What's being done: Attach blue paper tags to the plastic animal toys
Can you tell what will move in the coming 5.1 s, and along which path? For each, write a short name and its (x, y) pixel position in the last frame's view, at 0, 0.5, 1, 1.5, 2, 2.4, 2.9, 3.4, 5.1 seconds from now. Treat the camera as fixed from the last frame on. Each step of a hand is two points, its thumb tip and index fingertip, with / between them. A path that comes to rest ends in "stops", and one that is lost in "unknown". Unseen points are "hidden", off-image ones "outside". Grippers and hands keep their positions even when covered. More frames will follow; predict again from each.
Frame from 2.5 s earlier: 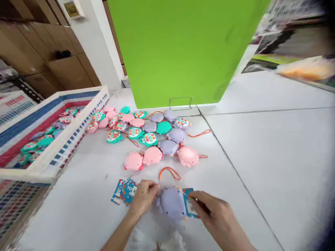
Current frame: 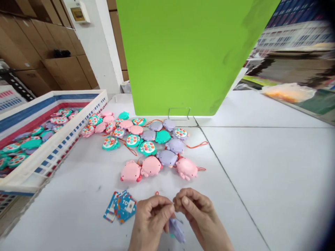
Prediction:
purple plastic animal toy: (177, 229) (173, 226) (172, 223) (166, 232) hidden hidden hidden hidden hidden
left hand: (174, 205)/(174, 215) (179, 207)/(179, 218) (175, 209)/(176, 222) (166, 220)/(166, 234) unknown
right hand: (182, 199)/(180, 205) (183, 202)/(180, 207) (177, 212)/(174, 214) (164, 223)/(165, 213) unknown

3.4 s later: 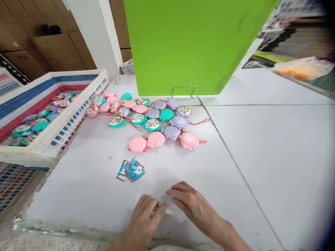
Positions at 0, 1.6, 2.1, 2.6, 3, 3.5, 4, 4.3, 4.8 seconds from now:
blue paper tag: hidden hidden hidden (136, 171) (135, 169) (135, 165) (138, 166) (144, 169) (144, 171)
left hand: (159, 216)/(167, 207) (168, 194)/(172, 207) (143, 187)/(145, 182) (132, 175)/(137, 169) (128, 178)/(132, 177) (129, 167)/(132, 172) (142, 171)/(142, 170) (150, 173)/(149, 172) (150, 175)/(149, 175)
right hand: (174, 198)/(167, 200) (176, 196)/(172, 195) (174, 181)/(173, 183) (161, 183)/(164, 190) (153, 181)/(154, 188) (153, 176)/(155, 183) (152, 168)/(156, 177) (154, 170)/(158, 179) (154, 175)/(156, 182)

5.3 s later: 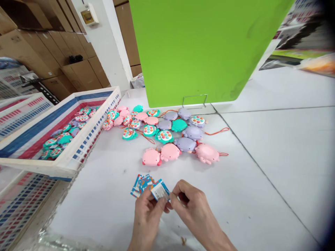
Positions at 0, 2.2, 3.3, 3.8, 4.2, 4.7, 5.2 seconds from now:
teal plastic animal toy: (165, 137) (184, 146) (232, 189) (210, 196) (212, 192) (207, 185) (206, 193)
blue paper tag: (161, 191) (213, 179) hidden hidden (209, 192) hidden hidden
left hand: (168, 197)/(166, 194) (179, 136)/(178, 141) (235, 182)/(227, 184) (211, 180)/(209, 186) (210, 181)/(208, 188) (205, 178)/(203, 185) (207, 179)/(209, 187)
right hand: (173, 196)/(176, 204) (207, 164)/(210, 176) (219, 179)/(207, 163) unknown

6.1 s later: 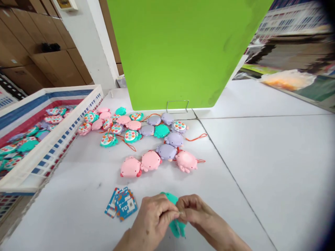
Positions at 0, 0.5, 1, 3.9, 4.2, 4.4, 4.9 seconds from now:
teal plastic animal toy: (175, 218) (110, 203) hidden hidden hidden hidden hidden
blue paper tag: (127, 206) (127, 206) (127, 206) (127, 206) (127, 206) (127, 211) (120, 210)
left hand: (176, 209)/(180, 221) (89, 160)/(90, 172) (103, 204)/(102, 196) (136, 235)/(139, 218) (120, 227)/(127, 208) (120, 226)/(127, 206) (115, 213)/(122, 214)

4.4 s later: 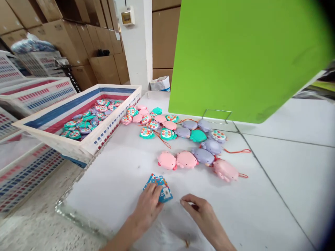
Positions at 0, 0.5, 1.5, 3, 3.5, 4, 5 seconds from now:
pink plastic animal toy: (167, 161) (167, 161) (167, 161) (167, 161) (167, 161) (189, 177) (235, 218)
blue paper tag: (164, 193) (162, 188) (180, 190) hidden hidden (223, 209) hidden
left hand: (159, 202)/(165, 189) (160, 189)/(164, 192) (186, 196)/(183, 204) (199, 227)/(196, 237) (176, 188)/(179, 184) (187, 179)/(197, 172) (248, 217)/(244, 207)
right hand: (181, 201)/(181, 208) (169, 182)/(168, 190) (196, 203)/(194, 212) unknown

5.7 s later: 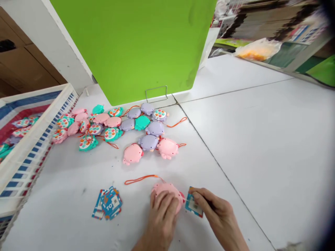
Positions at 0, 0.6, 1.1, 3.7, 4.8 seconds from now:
pink plastic animal toy: (169, 196) (167, 205) (169, 210) (152, 222) (150, 228)
blue paper tag: (195, 204) (188, 222) (191, 206) (148, 209) (155, 215)
left hand: (175, 217)/(179, 202) (176, 208)/(177, 222) (164, 188)/(167, 195) (140, 219)/(143, 211) (153, 205)/(155, 208)
right hand: (193, 195)/(188, 196) (183, 218)/(180, 225) (187, 199)/(189, 208) (150, 197)/(146, 196) (159, 198)/(158, 198)

